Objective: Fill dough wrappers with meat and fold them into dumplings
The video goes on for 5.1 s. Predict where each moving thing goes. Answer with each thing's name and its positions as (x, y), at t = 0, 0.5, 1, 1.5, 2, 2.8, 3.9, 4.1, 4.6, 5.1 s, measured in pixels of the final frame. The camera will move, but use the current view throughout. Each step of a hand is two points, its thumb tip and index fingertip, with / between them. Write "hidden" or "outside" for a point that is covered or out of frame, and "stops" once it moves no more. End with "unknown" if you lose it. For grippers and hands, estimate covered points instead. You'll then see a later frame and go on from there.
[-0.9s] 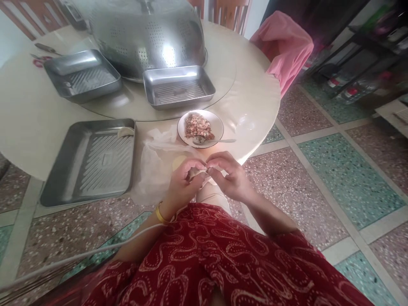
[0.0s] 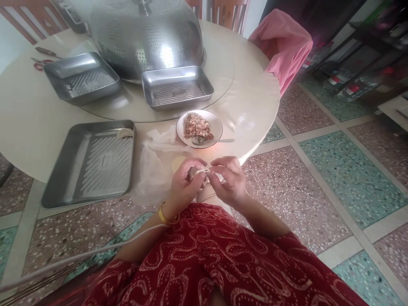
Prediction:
pleated pale dumpling: (200, 173) (202, 171) (227, 187) (229, 190) (228, 189) (227, 188) (227, 187) (227, 188) (226, 189) (224, 188)
left hand: (204, 173)/(201, 170) (204, 170)/(204, 171) (229, 187)/(230, 188) (233, 191)/(231, 190) (233, 196)/(232, 197) (237, 192)/(238, 189) (229, 189)/(231, 178) (225, 184)/(224, 184) (223, 186)/(222, 183) (216, 184)/(217, 184)
right hand: (210, 172)/(207, 173) (211, 172)/(207, 169) (232, 150)/(210, 156) (229, 156)/(214, 161) (235, 155)/(215, 162) (235, 155)/(216, 162) (232, 160)/(218, 159) (231, 161)/(216, 160) stops

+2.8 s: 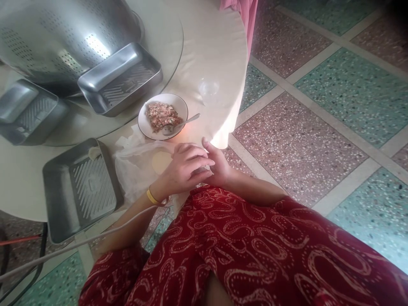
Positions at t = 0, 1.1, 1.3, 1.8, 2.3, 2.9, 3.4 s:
left hand: (212, 171)/(214, 167) (203, 171)/(202, 159) (199, 168)/(199, 167) (198, 170)/(196, 167) (193, 170)/(193, 169) (188, 172)/(188, 175) (189, 173)/(189, 174)
right hand: (203, 132)/(182, 148) (204, 138)/(185, 145) (203, 140)/(184, 145) (203, 142)/(183, 147) (203, 142)/(184, 146) (203, 140)/(182, 141) (199, 144)/(178, 146)

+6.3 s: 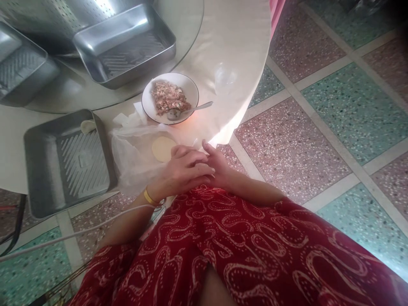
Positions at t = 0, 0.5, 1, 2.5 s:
left hand: (211, 177)/(207, 168) (209, 174)/(209, 172) (209, 179)/(204, 167) (191, 172)/(190, 175)
right hand: (201, 142)/(186, 152) (199, 143)/(186, 153) (202, 145)/(184, 154) (199, 143)/(176, 146)

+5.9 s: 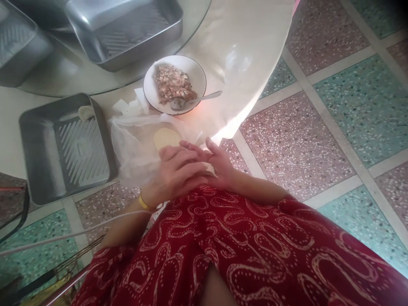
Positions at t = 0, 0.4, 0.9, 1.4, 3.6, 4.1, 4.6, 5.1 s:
pleated pale dumpling: (208, 170) (204, 168) (193, 172) (137, 179) (93, 124) (88, 124) stops
left hand: (208, 179)/(205, 170) (195, 173)/(190, 172) (189, 178)/(192, 164) (132, 185)/(134, 174) (93, 127)/(92, 125) (61, 125)/(58, 120) (105, 168)/(124, 162) (165, 151)/(167, 153)
right hand: (203, 140)/(180, 144) (209, 135)/(183, 137) (189, 140)/(164, 142) (135, 140)/(109, 149) unknown

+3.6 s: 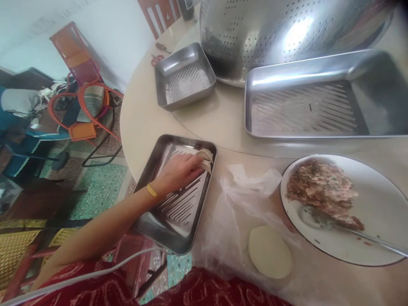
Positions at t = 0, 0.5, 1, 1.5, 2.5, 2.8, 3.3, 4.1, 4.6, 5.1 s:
round dough wrapper: (270, 252) (270, 252) (270, 252) (270, 252) (273, 238) (274, 246) (281, 253) hidden hidden hidden
left hand: (202, 168)/(201, 163) (188, 167)/(188, 157) (215, 280)/(236, 286) (274, 274)/(268, 267) (273, 258)/(267, 253) (269, 243)/(263, 239) (258, 267)/(262, 254) unknown

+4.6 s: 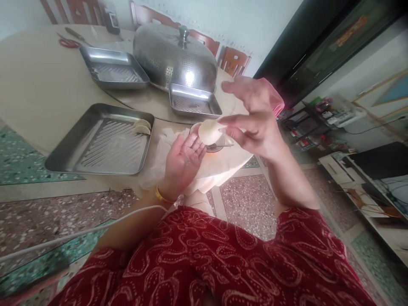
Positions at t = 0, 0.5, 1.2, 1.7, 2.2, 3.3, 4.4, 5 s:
round dough wrapper: (210, 132) (266, 138) (250, 134) (191, 157) (200, 164) (199, 191) (202, 181) (203, 185)
metal spoon: (221, 146) (221, 146) (221, 146) (221, 146) (221, 146) (221, 146) (228, 136) (223, 140)
left hand: (182, 133)/(204, 126) (219, 174)/(241, 167) (188, 143)/(213, 127) (175, 145)/(191, 141) (184, 149)/(206, 148) (194, 170)/(209, 176) (197, 161)/(208, 166) (198, 167)/(212, 172)
right hand: (218, 133)/(215, 130) (246, 112)/(232, 113) (253, 124)/(242, 128) unknown

